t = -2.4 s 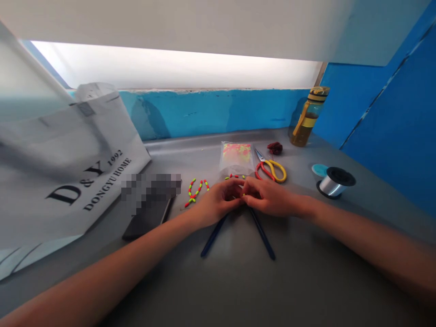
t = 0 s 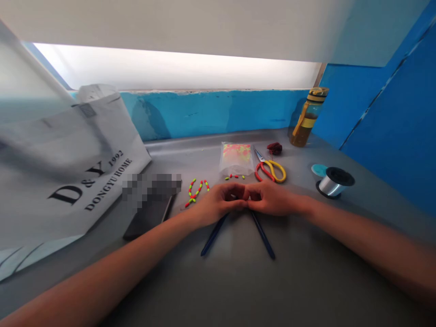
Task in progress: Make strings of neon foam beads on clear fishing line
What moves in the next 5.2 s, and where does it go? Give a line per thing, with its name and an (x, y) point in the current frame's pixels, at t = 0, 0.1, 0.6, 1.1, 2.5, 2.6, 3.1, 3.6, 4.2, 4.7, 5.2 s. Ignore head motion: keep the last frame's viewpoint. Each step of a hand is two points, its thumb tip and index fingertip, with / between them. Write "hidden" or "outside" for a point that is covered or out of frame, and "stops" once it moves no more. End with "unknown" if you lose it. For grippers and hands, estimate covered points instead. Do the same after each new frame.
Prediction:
blue-handled pliers: (239, 211) (239, 211) (239, 211) (239, 211) (239, 211) (239, 211) (239, 211) (240, 214) (246, 183) (255, 171) (255, 168)
left hand: (248, 205)/(250, 198) (248, 205)/(250, 197) (248, 206)/(252, 197) (248, 205)/(251, 195) (237, 180)/(234, 178) (236, 180)/(235, 179) (237, 180)/(234, 180) (238, 181)/(236, 181) stops
right hand: (245, 207)/(247, 208) (244, 207)/(247, 209) (246, 207)/(246, 208) (246, 205)/(246, 208) (245, 195)/(244, 199) (244, 197)/(243, 201) (248, 191)/(260, 199) (255, 226)/(268, 223) (249, 188)/(262, 188) (253, 178)/(267, 181) (253, 173)/(263, 182)

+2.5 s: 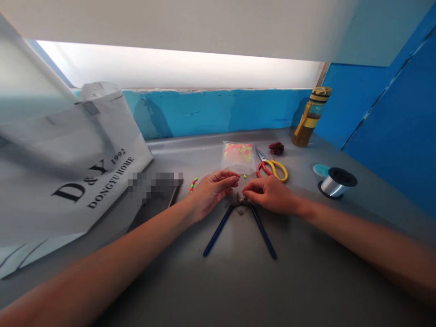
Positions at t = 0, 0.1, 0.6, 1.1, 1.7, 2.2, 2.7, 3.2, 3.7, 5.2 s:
blue-handled pliers: (241, 207) (241, 207) (241, 207) (242, 214) (249, 183) (257, 171) (258, 167) (254, 175) (254, 180) hidden
right hand: (247, 195)/(246, 198) (246, 197)/(245, 201) (249, 191)/(262, 198) (256, 225)/(269, 223) (251, 188)/(264, 188) (255, 177)/(268, 181) (254, 172)/(265, 182) (254, 184)/(251, 175) (246, 190)/(253, 184) unknown

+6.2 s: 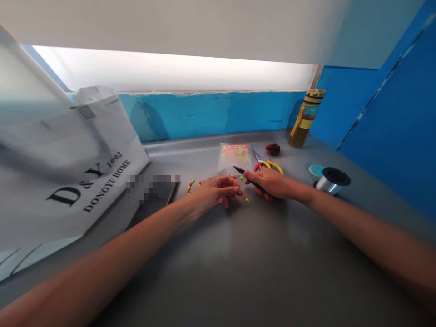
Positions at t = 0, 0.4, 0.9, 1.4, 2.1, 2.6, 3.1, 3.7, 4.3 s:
left hand: (243, 191)/(238, 191) (243, 193)/(237, 193) (245, 196)/(240, 197) (246, 197)/(241, 198) (228, 176)/(233, 173) (237, 195)/(240, 181) (239, 196)/(239, 183) (237, 195)/(241, 192) (236, 193)/(240, 196)
right hand: (244, 172)/(248, 189) (244, 174)/(250, 190) (242, 180)/(256, 193) (242, 179)/(256, 194) (242, 178)/(250, 191) (242, 178)/(251, 191) (242, 178)/(253, 193) stops

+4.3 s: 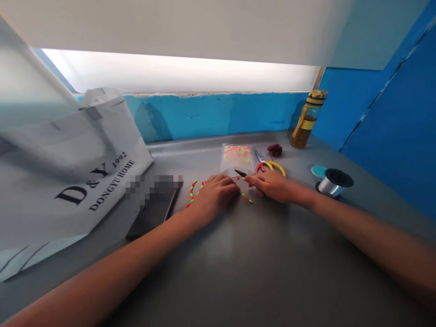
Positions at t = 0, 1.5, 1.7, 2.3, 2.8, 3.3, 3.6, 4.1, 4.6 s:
left hand: (238, 194)/(242, 196) (235, 178)/(234, 178) (231, 174)/(229, 174) (230, 176)/(229, 173) (229, 176)/(229, 171) (229, 175)/(228, 171) (230, 176)/(229, 171) (231, 175)/(232, 174) (232, 178)/(233, 176)
right hand: (244, 178)/(256, 194) (244, 180)/(258, 197) (244, 181)/(255, 197) (245, 185)/(254, 200) (244, 187)/(256, 200) stops

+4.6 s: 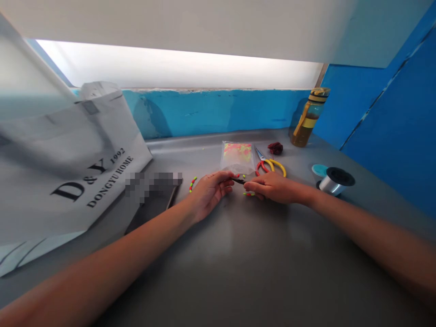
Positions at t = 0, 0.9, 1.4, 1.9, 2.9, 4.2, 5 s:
blue-handled pliers: (249, 184) (249, 184) (252, 179) (251, 208) (243, 207) stops
short strand of neon beads on clear line: (249, 193) (247, 194) (248, 193) (247, 192) hidden (242, 182) (246, 191)
left hand: (232, 175)/(234, 174) (232, 175)/(233, 173) (229, 172)/(229, 173) (229, 172)/(229, 171) (232, 173)/(231, 173) (240, 183)/(242, 180) (249, 199)/(248, 190)
right hand: (244, 188)/(259, 200) (244, 188)/(253, 199) (247, 188)/(252, 195) (254, 204)/(252, 200) (245, 196)/(263, 205) (255, 193)/(239, 182) (251, 195)/(252, 192)

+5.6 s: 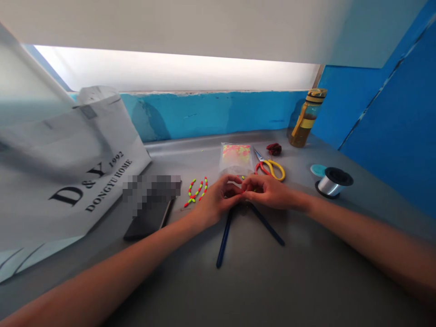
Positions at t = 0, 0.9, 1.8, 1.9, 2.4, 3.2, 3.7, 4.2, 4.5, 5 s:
short strand of neon beads on clear line: (242, 191) (242, 192) (242, 192) (242, 192) hidden hidden (243, 192) (242, 188) (244, 198) (249, 199)
left hand: (249, 198)/(243, 186) (249, 200)/(248, 184) (249, 201)/(248, 190) (249, 201)/(248, 192) (249, 202)/(248, 195) (249, 205)/(247, 199) (244, 190)/(246, 187) (238, 180)/(234, 179) (238, 181)/(235, 181) (240, 183)/(236, 182)
right hand: (244, 198)/(244, 196) (246, 195)/(246, 196) (246, 199)/(246, 200) (246, 199)/(246, 200) (246, 201)/(245, 203) (246, 204)/(245, 206) (243, 191)/(244, 190) (244, 188)/(245, 191) (243, 195)/(248, 200) (256, 219)/(266, 220)

